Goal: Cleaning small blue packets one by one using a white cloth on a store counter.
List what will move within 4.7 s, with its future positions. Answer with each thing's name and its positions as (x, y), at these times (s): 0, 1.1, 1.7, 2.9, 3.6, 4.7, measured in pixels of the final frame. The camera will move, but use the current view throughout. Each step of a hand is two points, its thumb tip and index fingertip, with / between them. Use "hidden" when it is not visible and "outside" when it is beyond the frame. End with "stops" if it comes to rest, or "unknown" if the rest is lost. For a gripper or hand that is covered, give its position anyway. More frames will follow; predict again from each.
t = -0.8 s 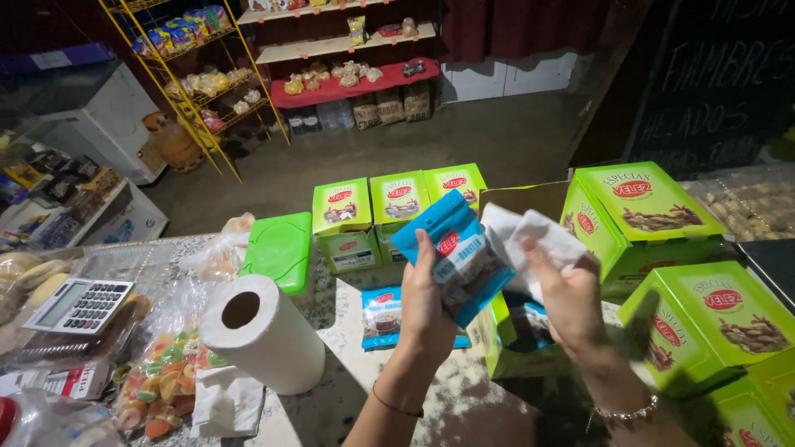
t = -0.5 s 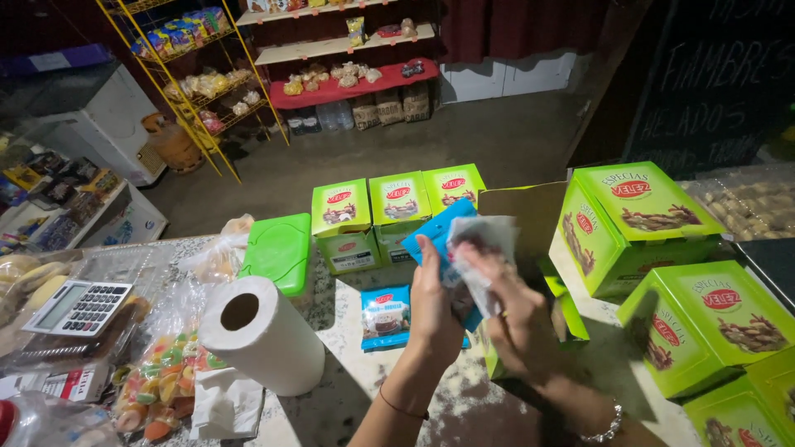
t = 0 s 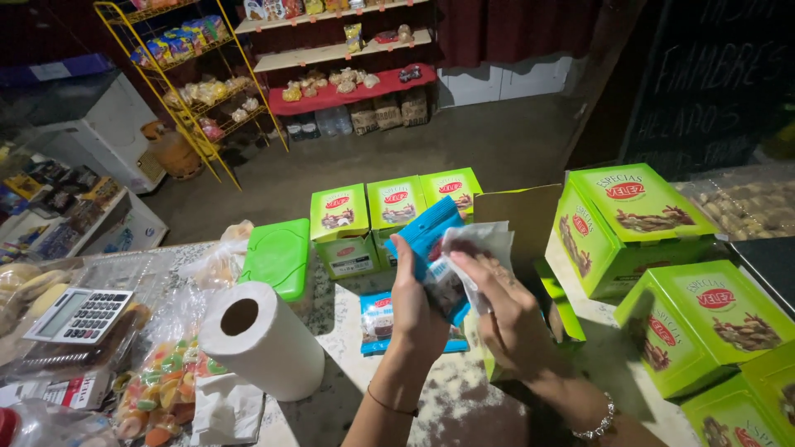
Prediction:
small blue spice packet: (440, 258) (423, 249) (416, 255) (421, 255) (452, 260) (466, 266)
white cloth: (482, 258) (454, 282) (475, 274) (499, 258) (475, 271) (565, 246)
left hand: (398, 233)/(457, 225) (380, 233)/(456, 237) (357, 227)/(427, 214) (362, 230)/(435, 208) (389, 254)/(425, 210) (411, 230)/(454, 231)
right hand: (482, 289)/(457, 256) (453, 329)/(425, 290) (459, 315)/(440, 289) (484, 287)/(475, 264) (452, 302)/(456, 248) (566, 230)/(578, 228)

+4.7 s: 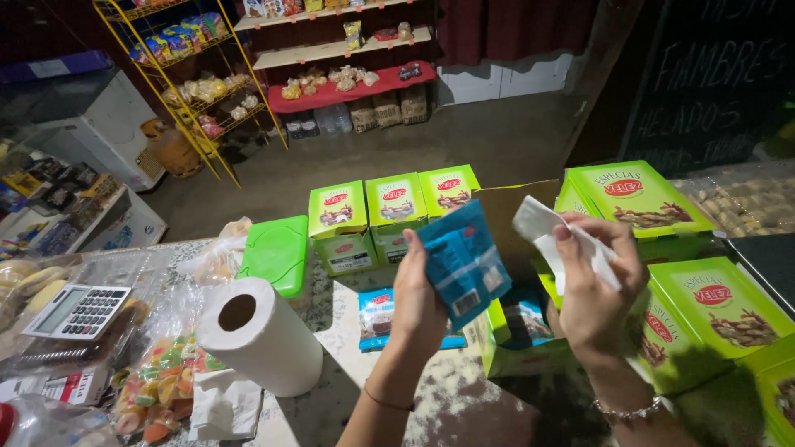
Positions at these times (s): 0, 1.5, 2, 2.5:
small blue spice packet: (463, 264) (475, 280) (448, 244) (442, 244)
white cloth: (562, 245) (513, 248) (472, 268) (468, 274)
left hand: (408, 228)/(451, 229) (448, 245)/(477, 223) (408, 236)/(439, 206) (405, 234)/(434, 207)
right hand: (563, 228)/(574, 226) (497, 264)/(493, 241) (451, 310)/(438, 287) (448, 316)/(434, 289)

